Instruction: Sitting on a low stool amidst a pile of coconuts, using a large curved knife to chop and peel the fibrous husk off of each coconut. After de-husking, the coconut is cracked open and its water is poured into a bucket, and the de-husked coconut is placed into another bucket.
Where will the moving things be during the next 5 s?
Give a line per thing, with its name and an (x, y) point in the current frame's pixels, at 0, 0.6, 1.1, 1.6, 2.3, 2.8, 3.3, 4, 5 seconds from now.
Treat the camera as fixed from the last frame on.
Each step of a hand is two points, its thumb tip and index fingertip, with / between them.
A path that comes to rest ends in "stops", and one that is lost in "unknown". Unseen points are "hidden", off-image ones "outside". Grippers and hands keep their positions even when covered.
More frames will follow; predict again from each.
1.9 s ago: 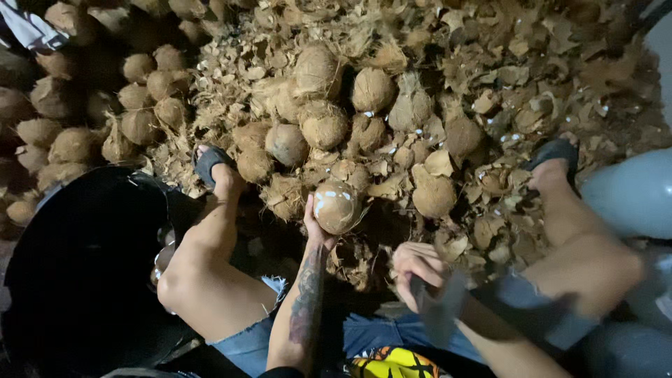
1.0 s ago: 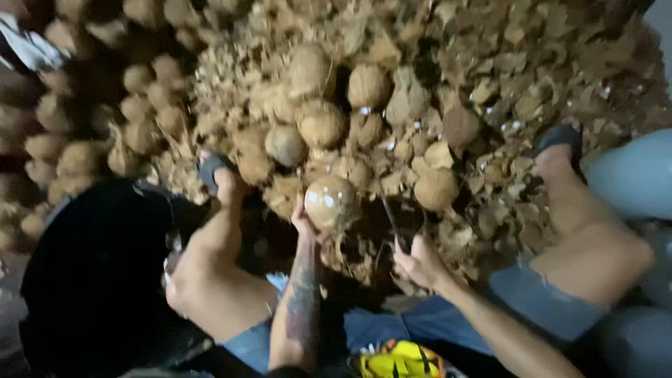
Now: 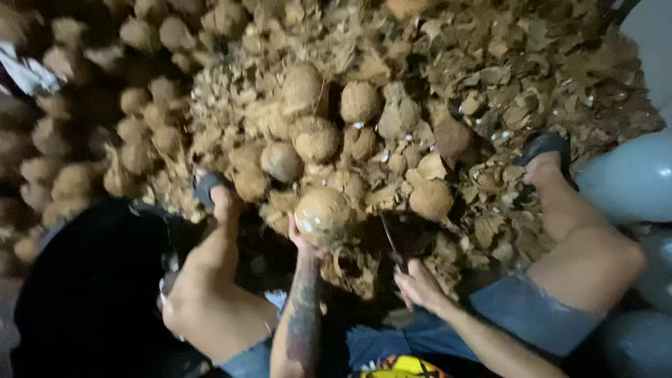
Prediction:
smooth brown coconut with white spots: (322, 217) (337, 215) (326, 218) (327, 208) (334, 213) (330, 210) (334, 214) (336, 216) (339, 218)
large curved knife: (393, 244) (382, 232) (369, 251) (376, 247) (367, 240) (361, 232) (444, 289) (376, 245) (403, 240)
left hand: (293, 210)/(317, 201) (310, 209)/(327, 206) (294, 207)/(315, 197) (302, 204)/(323, 195) (311, 208)/(325, 202) (306, 212)/(319, 204) (314, 214)/(328, 202) stops
right hand: (398, 279)/(403, 293) (386, 277)/(395, 297) (380, 296)/(392, 310) (385, 287)/(395, 295) (381, 277)/(388, 286) (382, 269)/(385, 261) (392, 268)/(395, 272) (380, 280)/(390, 281) (389, 284)/(408, 289)

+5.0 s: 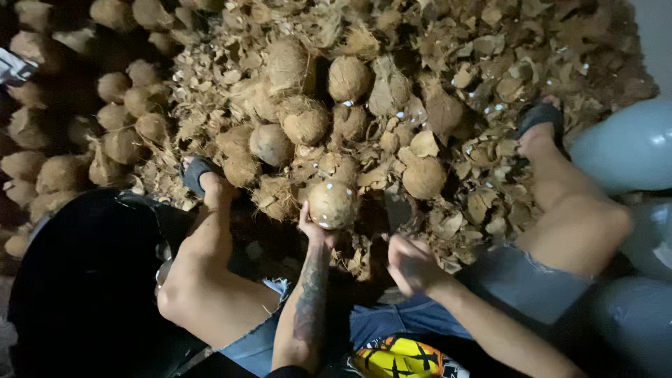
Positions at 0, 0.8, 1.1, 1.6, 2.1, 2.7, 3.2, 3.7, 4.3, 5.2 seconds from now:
large curved knife: (397, 223) (377, 227) (398, 257) (432, 301) (404, 205) (453, 221) (410, 218) (389, 221) (501, 279) (446, 280)
right hand: (385, 267)/(405, 270) (389, 268)/(399, 281) (390, 270)/(399, 280) (384, 290)/(390, 294) (388, 260)/(396, 272) (394, 252)/(394, 267) (388, 269)/(396, 279) (386, 264)/(391, 272) (399, 277)/(402, 286) (416, 276)/(417, 265)

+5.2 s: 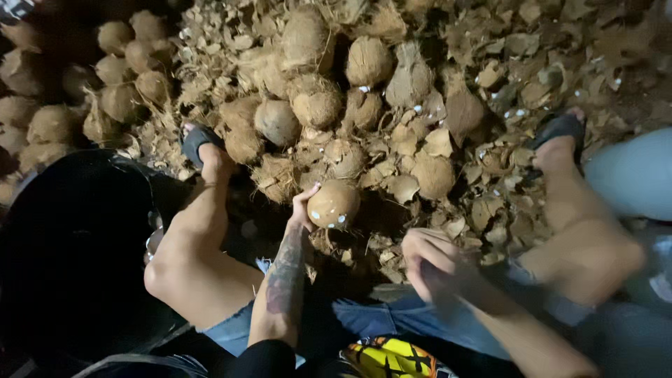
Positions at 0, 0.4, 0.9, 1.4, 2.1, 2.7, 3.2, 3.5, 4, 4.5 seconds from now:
large curved knife: (446, 294) (386, 222) (397, 217) (375, 226) (376, 222) (390, 204) (368, 225) (366, 228) (393, 249) (369, 283)
left hand: (318, 190)/(332, 191) (318, 189)/(339, 176) (317, 184)/(334, 173) (307, 183)/(332, 180) (308, 183)/(330, 177) (311, 183)/(336, 177) (308, 183)/(331, 177) (316, 180)/(335, 178) (305, 184)/(329, 181) (303, 183)/(327, 178)
right hand: (417, 286)/(416, 273) (406, 275)/(410, 278) (404, 263)/(412, 274) (385, 270)/(393, 271) (381, 268)/(389, 281) (394, 257)/(409, 271) (388, 274)/(401, 277) (391, 264)/(395, 259) (375, 264)/(390, 260) (380, 274)/(386, 263)

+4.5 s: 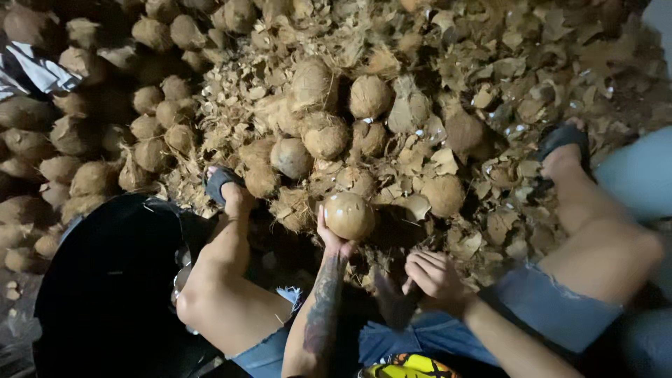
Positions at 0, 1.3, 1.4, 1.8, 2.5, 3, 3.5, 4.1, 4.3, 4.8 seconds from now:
smooth brown coconut with white spots: (349, 215) (360, 213) (360, 215) (349, 209) (339, 212) (325, 183) (158, 225) (150, 249) (178, 243) (196, 245)
large curved knife: (393, 299) (419, 262) (383, 252) (411, 179) (384, 156) (383, 175) stops
left hand: (321, 209)/(343, 203) (333, 200)/(354, 195) (335, 203)/(354, 197) (325, 199)/(337, 197) (315, 200)/(329, 198) (273, 182)/(301, 168) (74, 286)/(122, 241) (79, 340)/(124, 335) (104, 332)/(142, 326) (110, 338)/(148, 328)
right hand: (402, 290)/(408, 279) (419, 277)/(430, 276) (420, 288)/(430, 274) (423, 219)/(434, 208) (398, 200)/(402, 187) (330, 173)/(336, 155) (147, 217)/(163, 173) (152, 267)/(134, 232) (189, 258)/(162, 241) (206, 256)/(190, 248)

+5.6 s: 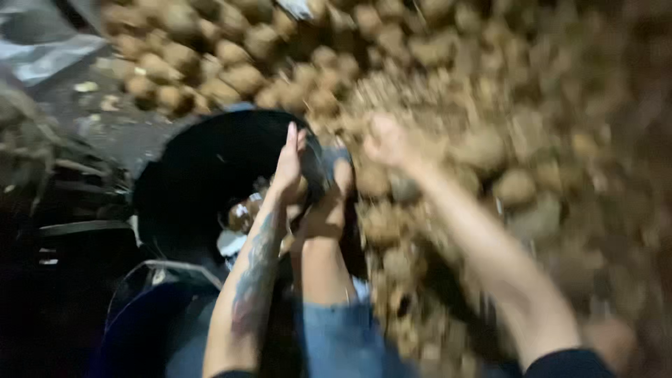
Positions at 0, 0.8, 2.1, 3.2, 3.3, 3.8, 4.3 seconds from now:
large curved knife: (599, 281) (599, 281) (551, 283) outside (526, 307) (518, 307) outside
hairy brown coconut: hidden hidden (476, 250) (437, 265) (437, 266) stops
left hand: (294, 124)/(307, 132) (447, 199)/(437, 213) (485, 241)/(466, 232) (423, 243)/(436, 251) (428, 247)/(437, 252) (430, 249)/(440, 255) (426, 246)/(436, 257)
right hand: (362, 142)/(364, 121) (523, 255)/(532, 251) (473, 279)/(466, 288) (515, 340)/(511, 347) (472, 334)/(468, 334) (465, 348)/(480, 359) (493, 350)/(491, 347)

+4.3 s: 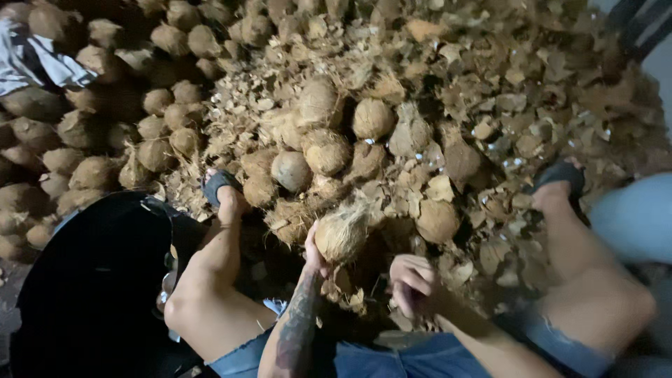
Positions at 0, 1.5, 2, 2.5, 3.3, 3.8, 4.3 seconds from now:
large curved knife: (418, 299) (395, 199) stops
hairy brown coconut: (341, 235) (346, 246) (350, 245) (354, 245) (373, 242) (363, 238) hidden
tuft of coconut husk fiber: (360, 206) (360, 212) (377, 219) (468, 182) hidden hidden hidden
right hand: (390, 286)/(390, 284) (377, 224)/(374, 203) (399, 190)/(398, 220) (476, 187)/(480, 170) (357, 207)/(354, 197) (436, 165)/(432, 165) (422, 109)/(439, 101)

